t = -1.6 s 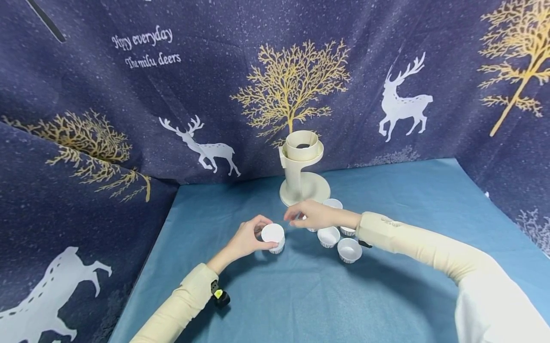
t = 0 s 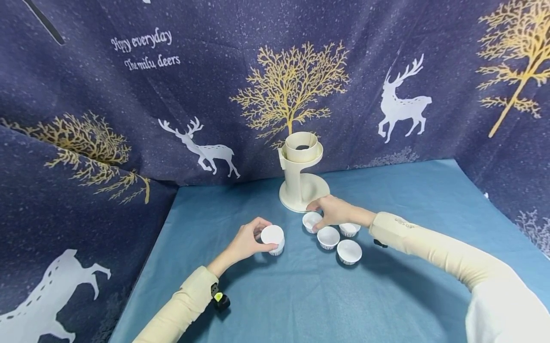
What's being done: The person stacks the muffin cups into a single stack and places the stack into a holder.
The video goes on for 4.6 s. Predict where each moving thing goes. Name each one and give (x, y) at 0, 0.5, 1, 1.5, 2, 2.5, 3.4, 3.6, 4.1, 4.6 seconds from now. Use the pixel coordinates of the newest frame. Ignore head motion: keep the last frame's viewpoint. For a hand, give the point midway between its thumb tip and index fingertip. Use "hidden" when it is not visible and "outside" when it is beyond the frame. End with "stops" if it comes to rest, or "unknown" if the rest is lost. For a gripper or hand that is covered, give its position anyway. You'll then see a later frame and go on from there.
white paper muffin cup: (312, 222) (312, 222) (309, 220) (304, 213) (301, 215) (298, 217) (290, 217) (288, 219) (283, 222) (278, 228)
right hand: (308, 221) (309, 224) (307, 223) (300, 215) (297, 215) (294, 218) (285, 218) (284, 219) (280, 222) (275, 227)

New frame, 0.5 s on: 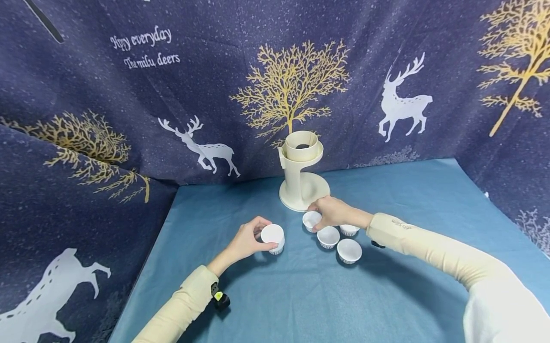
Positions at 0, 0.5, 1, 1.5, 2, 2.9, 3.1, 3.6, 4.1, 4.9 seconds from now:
white paper muffin cup: (312, 221) (309, 220) (304, 213) (301, 214) (298, 217) (290, 217) (288, 218) (283, 221) (278, 227) (271, 232)
right hand: (309, 223) (307, 223) (300, 214) (297, 215) (294, 217) (285, 217) (284, 218) (280, 221) (275, 226) (268, 233)

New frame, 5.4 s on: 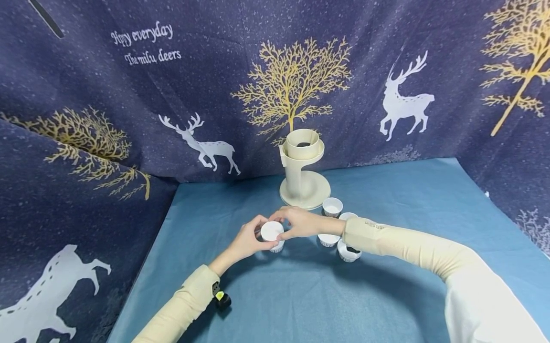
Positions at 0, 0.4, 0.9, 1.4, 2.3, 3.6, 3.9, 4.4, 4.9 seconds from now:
right hand: (271, 232) (273, 232) (273, 233) (276, 230) (291, 226) (311, 226) (317, 222) (323, 225) (326, 232)

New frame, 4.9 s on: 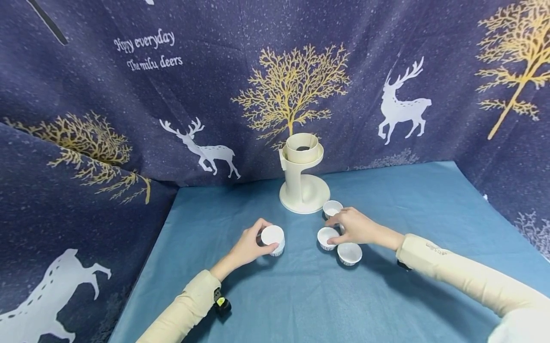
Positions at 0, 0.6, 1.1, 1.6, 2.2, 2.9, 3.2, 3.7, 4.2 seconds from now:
white paper muffin cup: (328, 238) (327, 236) (323, 234) (318, 231) (311, 232) (301, 230) (296, 230) (293, 229) (290, 227)
right hand: (325, 235) (324, 239) (320, 235) (314, 231) (306, 233) (297, 233) (292, 231) (288, 231) (285, 228)

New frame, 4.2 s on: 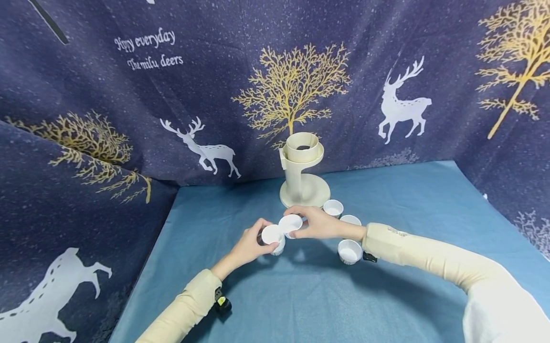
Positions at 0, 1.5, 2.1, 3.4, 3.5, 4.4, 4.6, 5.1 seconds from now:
white paper muffin cup: (290, 226) (271, 232) stops
right hand: (286, 227) (268, 233) (270, 233) (273, 231) (275, 229) (293, 224) (296, 222) (304, 223)

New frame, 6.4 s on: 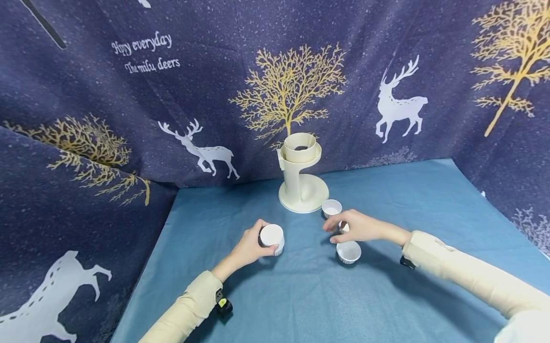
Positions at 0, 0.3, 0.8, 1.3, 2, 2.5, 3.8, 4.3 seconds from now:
white paper muffin cup: (348, 252) (348, 252) (348, 252) (348, 251) (343, 248) (337, 242) (326, 236) (321, 234)
right hand: (326, 236) (331, 242) (340, 249) (343, 254) (338, 251) (332, 243) (321, 237) (316, 235)

